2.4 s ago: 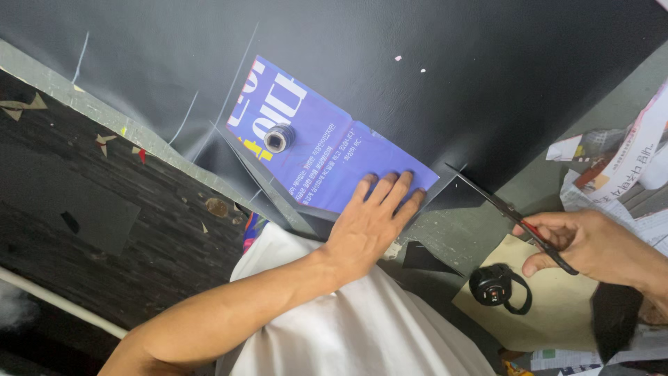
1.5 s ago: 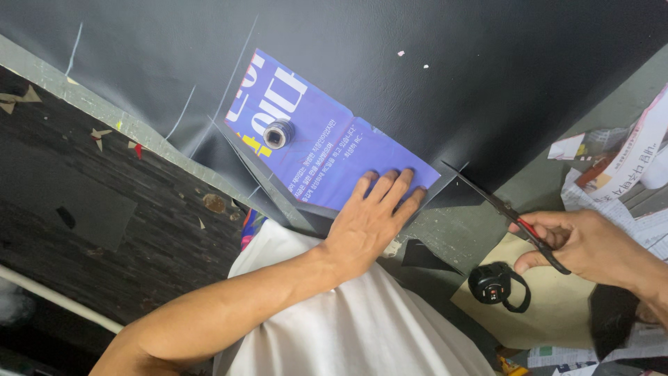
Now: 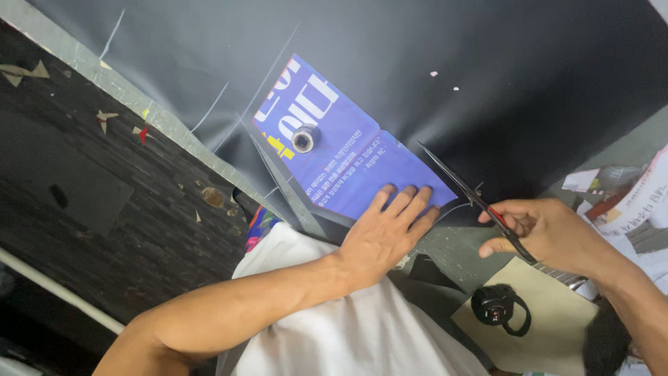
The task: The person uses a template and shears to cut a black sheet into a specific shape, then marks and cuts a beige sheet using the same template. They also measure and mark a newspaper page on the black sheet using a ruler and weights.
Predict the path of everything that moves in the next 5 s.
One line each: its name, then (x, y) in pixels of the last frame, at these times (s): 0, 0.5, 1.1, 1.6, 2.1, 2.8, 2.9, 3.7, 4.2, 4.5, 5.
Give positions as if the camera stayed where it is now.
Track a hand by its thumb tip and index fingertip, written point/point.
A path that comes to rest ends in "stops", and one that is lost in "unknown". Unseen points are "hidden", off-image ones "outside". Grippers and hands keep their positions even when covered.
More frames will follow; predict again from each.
shears with red and black handles: (480, 203) (468, 189) (461, 183) (443, 170) (425, 154) (403, 134) (398, 128) (372, 102) (372, 102) (404, 155) (247, 215)
left hand: (403, 236)/(434, 203) (421, 252)/(445, 205) (354, 179)/(319, 96) (355, 179)/(318, 95) (352, 179)/(316, 96) (351, 178)/(315, 94) (350, 178)/(314, 93) (349, 175)/(310, 92) (352, 177)/(300, 87) (261, 159)/(226, 117) (207, 115)/(214, 104)
right hand: (475, 251)/(485, 226) (463, 235)/(471, 211) (454, 228)/(464, 200) (434, 211)/(442, 186) (416, 196)/(429, 172) (400, 176)/(404, 147) (396, 174)/(401, 145) (381, 154)/(384, 133) (369, 151)/(378, 130) (388, 222)/(408, 194) (211, 250)/(229, 232)

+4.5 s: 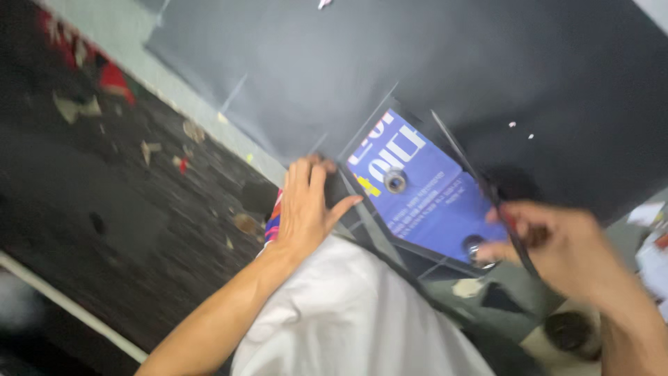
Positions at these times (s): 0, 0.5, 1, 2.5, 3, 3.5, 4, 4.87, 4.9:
shears with red and black handles: (488, 193) (324, 247) (303, 217) (330, 175) (336, 166) (344, 222) (324, 312) (522, 318) (529, 320)
left hand: (360, 200)/(335, 166) (312, 164)/(314, 154) (310, 171)/(320, 157) (296, 174)/(315, 158) (294, 175)/(316, 156) (307, 93)/(313, 89) (286, 72)/(304, 70) (368, 215)/(397, 168) (383, 219)/(419, 171)
right hand: (479, 254)/(492, 227) (296, 282)/(308, 264) (261, 233)/(282, 225) (287, 196)/(303, 189) (299, 181)/(312, 178) (299, 229)/(322, 223) (334, 291)/(325, 298) (471, 320)/(506, 326) (480, 321)/(523, 328)

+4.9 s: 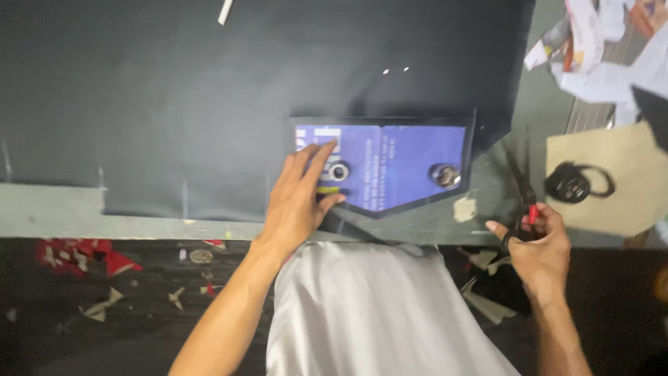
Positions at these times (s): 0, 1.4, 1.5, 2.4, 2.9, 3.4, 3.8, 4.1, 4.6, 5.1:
blue printed paper template: (380, 163) (380, 163) (388, 161) (379, 90) (250, 6) (274, 9) (250, 19) (251, 85) stops
large metal socket weight: (446, 175) (519, 188) stops
white marking pen: (225, 12) (225, 12) (225, 12) (225, 12) hidden hidden hidden (278, 119) (406, 198) (397, 206)
left hand: (338, 200)/(330, 147) (430, 171)/(407, 134) (397, 157)/(364, 112) (369, 96)/(346, 85) outside outside outside (263, 84)/(261, 62) (365, 195)/(357, 170) (366, 210)/(358, 156)
right hand: (493, 228)/(531, 209) (518, 203)/(517, 177) (509, 196)/(508, 171) (613, 161)/(623, 137) (562, 174)/(566, 150) (490, 201)/(494, 178) (435, 205)/(439, 180) (388, 205)/(395, 170) (400, 194)/(403, 186) (382, 206)/(378, 194)

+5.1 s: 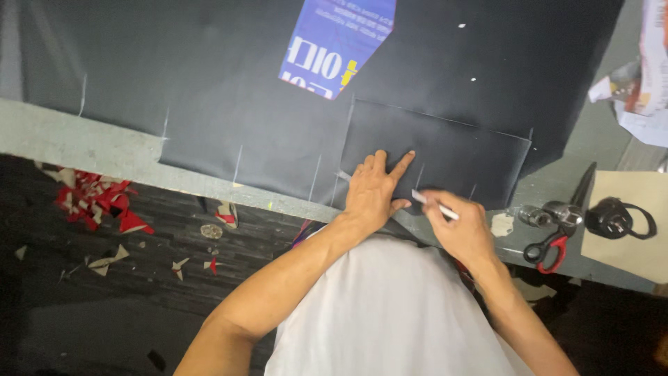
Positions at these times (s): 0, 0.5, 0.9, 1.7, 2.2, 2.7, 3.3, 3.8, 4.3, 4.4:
white marking pen: (436, 206) (449, 195) (466, 201) (493, 176) (491, 202) (421, 175) (421, 165) (420, 160) (470, 150) (500, 145)
black pentagonal cut piece with beige backing: (433, 155) (433, 155) (433, 155) (416, 156) (405, 149) (402, 165) (402, 162) (402, 159) (404, 162) (393, 146)
left hand: (406, 205)/(411, 150) (405, 205)/(411, 150) (405, 203)/(407, 152) (353, 127)/(352, 84) (429, 229)/(438, 192) (388, 191)/(372, 178) (380, 178)/(359, 153) (377, 175)/(359, 153) (391, 182)/(368, 144) (358, 168)/(327, 133)
right hand: (425, 201)/(422, 189) (436, 197)/(435, 184) (462, 199)/(459, 188) (465, 200)/(473, 166) (478, 220)/(474, 210) (416, 198)/(408, 178) (413, 188)/(405, 165) (410, 188)/(404, 164) (453, 171)/(451, 144) (476, 159)/(477, 138)

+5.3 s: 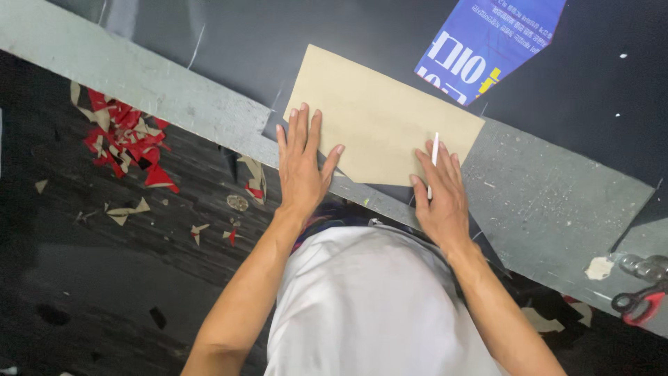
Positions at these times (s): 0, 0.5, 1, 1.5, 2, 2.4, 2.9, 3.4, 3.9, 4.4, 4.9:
white marking pen: (433, 164) (445, 172) (487, 188) (467, 173) (475, 178) (477, 175) (484, 175) (502, 178) (506, 183) (487, 179) (511, 220)
black pentagonal cut piece with beige backing: (378, 120) (379, 122) (382, 121) (382, 121) (382, 121) (382, 121) (382, 121) (383, 121) (382, 117) (379, 120) (433, 136)
left hand: (341, 149)/(316, 112) (337, 152)/(308, 115) (336, 164)/(306, 126) (337, 163)/(300, 128) (355, 211)/(342, 183) (352, 207)/(343, 181) (348, 206)/(341, 179) (351, 192)/(356, 175) (284, 210)/(303, 185) (325, 113)/(325, 72) (403, 120)/(403, 108)
right hand: (415, 178)/(418, 150) (424, 189)/(430, 160) (462, 201)/(471, 174) (447, 189)/(453, 157) (459, 193)/(463, 164) (459, 192)/(462, 163) (465, 189)/(467, 162) (485, 189)/(489, 164) (485, 186)/(495, 164) (465, 182)/(482, 160) (488, 215)/(509, 197)

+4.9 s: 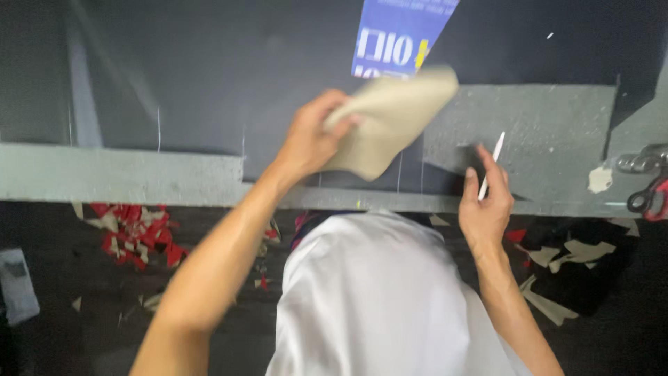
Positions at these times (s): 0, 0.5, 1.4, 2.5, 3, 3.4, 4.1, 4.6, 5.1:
white marking pen: (492, 165) (454, 143) (451, 143) (454, 143) (454, 143) (453, 143) (454, 144) (528, 117) (561, 132)
black pentagonal cut piece with beige backing: (388, 120) (340, 127) (337, 141) stops
left hand: (355, 118)/(351, 107) (325, 154)/(326, 162) (351, 184)/(337, 151) (337, 177)/(311, 147) (338, 178)/(312, 146) (341, 179)/(312, 146) (339, 179)/(309, 147) (339, 179)/(310, 146) (338, 182)/(315, 152)
right hand: (470, 169)/(481, 146) (428, 158)/(440, 130) (413, 170)/(442, 131) (412, 172)/(441, 131) (412, 173)/(442, 131) (413, 173)/(442, 131) (411, 174)/(440, 132) (504, 134)/(526, 107) (649, 144)/(648, 157)

